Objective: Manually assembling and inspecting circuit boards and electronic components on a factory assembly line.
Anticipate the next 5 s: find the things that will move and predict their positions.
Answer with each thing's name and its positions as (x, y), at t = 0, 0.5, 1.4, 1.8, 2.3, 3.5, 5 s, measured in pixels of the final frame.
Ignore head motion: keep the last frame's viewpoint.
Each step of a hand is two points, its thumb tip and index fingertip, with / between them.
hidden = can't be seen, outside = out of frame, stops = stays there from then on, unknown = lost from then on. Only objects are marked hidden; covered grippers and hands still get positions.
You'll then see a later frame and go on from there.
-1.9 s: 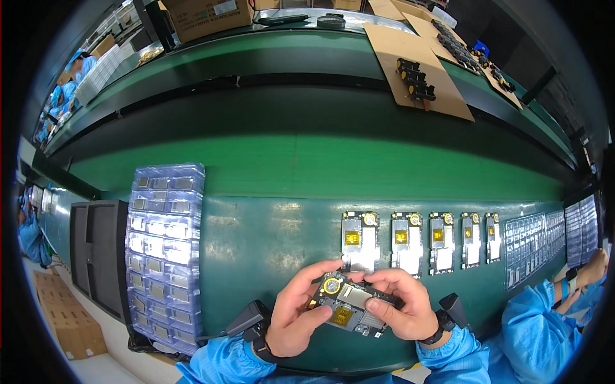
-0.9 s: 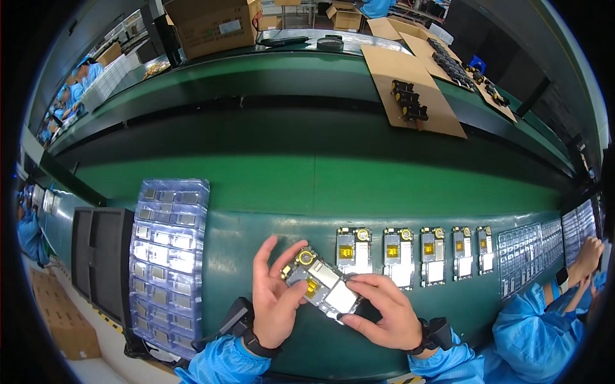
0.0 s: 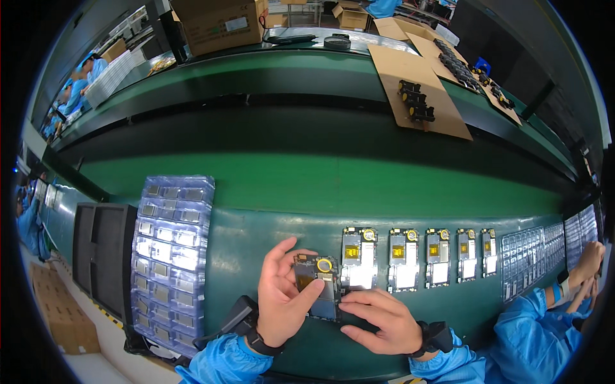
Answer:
circuit board with silver shields and yellow ring: (316, 287) (319, 292) (304, 274) (303, 256) (315, 225) (299, 153) (357, 157)
circuit board with silver shields and yellow ring: (404, 259) (404, 259) (404, 259) (404, 259) (404, 259) (404, 259) (390, 246)
left hand: (321, 283)/(293, 238) (323, 287)/(295, 241) (327, 274)/(307, 234) (322, 266)/(304, 233) (306, 222)/(305, 205) (318, 187)/(307, 154) (353, 252)/(348, 222)
right hand: (348, 330)/(346, 306) (349, 336)/(344, 311) (341, 334)/(333, 304) (336, 317)/(332, 287) (346, 290)/(348, 257) (367, 288)/(368, 267) (389, 274)/(408, 235)

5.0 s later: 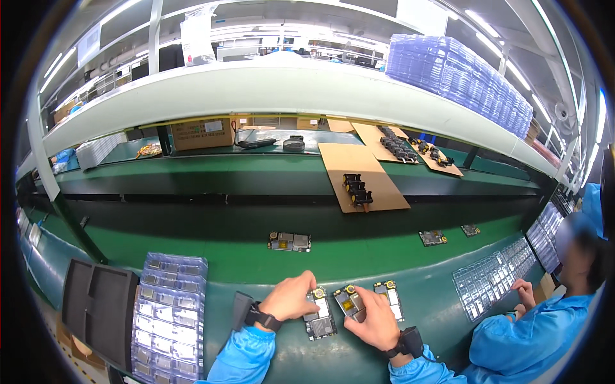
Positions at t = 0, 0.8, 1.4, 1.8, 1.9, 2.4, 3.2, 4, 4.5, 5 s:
circuit board with silver shields and yellow ring: (318, 314) (247, 242) (244, 239) (244, 239) (242, 238) (241, 241) (268, 242) stops
circuit board with silver shields and yellow ring: (352, 304) (358, 237) (375, 238) stops
circuit board with silver shields and yellow ring: (389, 300) (389, 300) (388, 300) (389, 300) (389, 301) (382, 296) (359, 307) (228, 234) (221, 235) (222, 240)
left hand: (319, 307)/(311, 286) (235, 239)/(229, 233) (227, 236)/(224, 232) (232, 243)/(224, 232) (232, 244)/(222, 231) (232, 247)/(223, 231) (346, 306)/(349, 297) (218, 234)/(216, 231) (224, 240)/(195, 234) (230, 254)/(225, 239)
right hand: (350, 319)/(359, 289) (365, 248)/(355, 223) (383, 299)/(393, 276) (381, 310)/(397, 278) (383, 309)/(399, 277) (380, 308)/(389, 277) (357, 321)/(362, 291) (362, 320)/(367, 291) (362, 317)/(368, 289) (358, 317)/(363, 291)

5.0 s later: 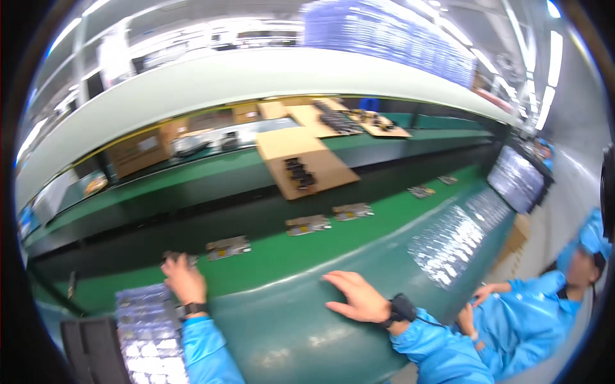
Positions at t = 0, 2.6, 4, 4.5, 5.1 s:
circuit board with silver shields and yellow ring: (180, 259) (231, 259) stops

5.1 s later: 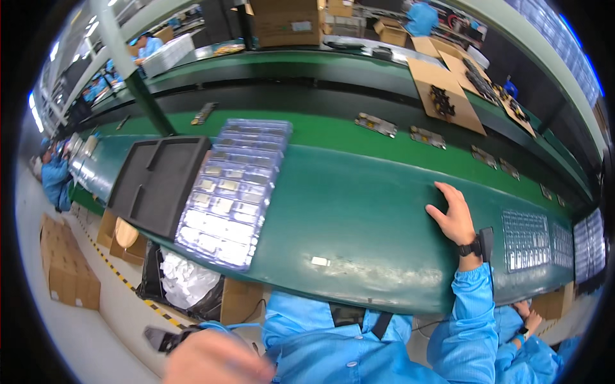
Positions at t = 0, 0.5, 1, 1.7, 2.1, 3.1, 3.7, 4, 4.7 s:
left hand: outside outside outside (242, 377)/(239, 374) (246, 371)/(243, 368) (290, 295)/(292, 310) (290, 295)/(295, 308) (288, 296)/(294, 310) (248, 356)/(258, 356)
right hand: (431, 209)/(438, 184) (424, 205)/(428, 186) (311, 280)/(309, 267) (307, 277)/(307, 270) (306, 286)/(301, 281) (312, 292)/(304, 288) (312, 295)/(311, 296) (309, 300)/(306, 297) (355, 350)/(339, 340)

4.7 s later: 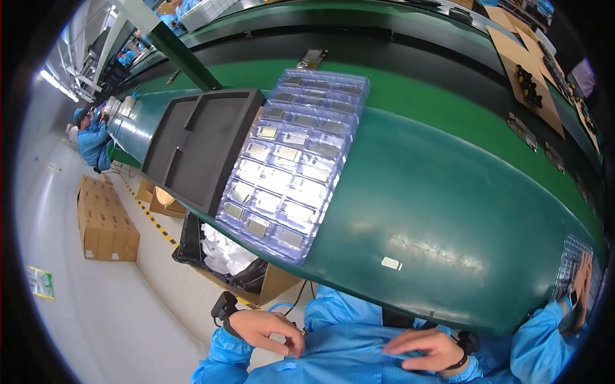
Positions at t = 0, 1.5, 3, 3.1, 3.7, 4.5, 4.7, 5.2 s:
left hand: (288, 354)/(298, 352) (479, 182)/(477, 168) (477, 191)/(478, 181) (476, 191)/(477, 181) (473, 191)/(473, 183) (473, 190)/(472, 184) (468, 189)/(469, 184) (471, 176)/(467, 164)
right hand: (402, 365)/(390, 353) (493, 193)/(492, 167) (477, 200)/(474, 181) (478, 199)/(474, 183) (481, 197)/(476, 189) (481, 195)/(476, 188) (475, 197)/(471, 186) (476, 191)/(471, 178)

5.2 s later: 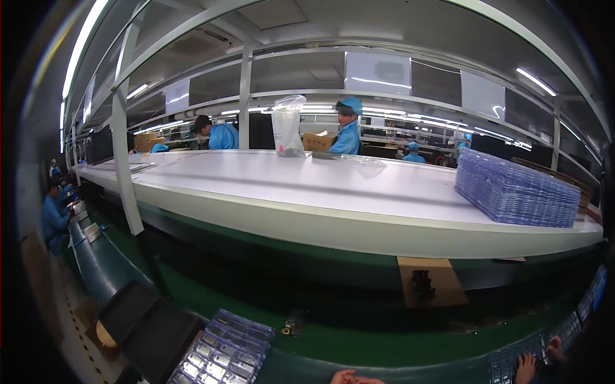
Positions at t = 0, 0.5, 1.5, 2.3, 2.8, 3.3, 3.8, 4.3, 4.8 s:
left hand: (357, 380)/(355, 373) outside/(361, 381) outside outside (365, 383)/(373, 379) (350, 368)/(375, 372) (346, 363)/(374, 369) (334, 362)/(361, 365) (322, 360)/(346, 367)
right hand: outside/(358, 381) outside/(356, 383) outside outside outside/(367, 383) outside outside outside outside

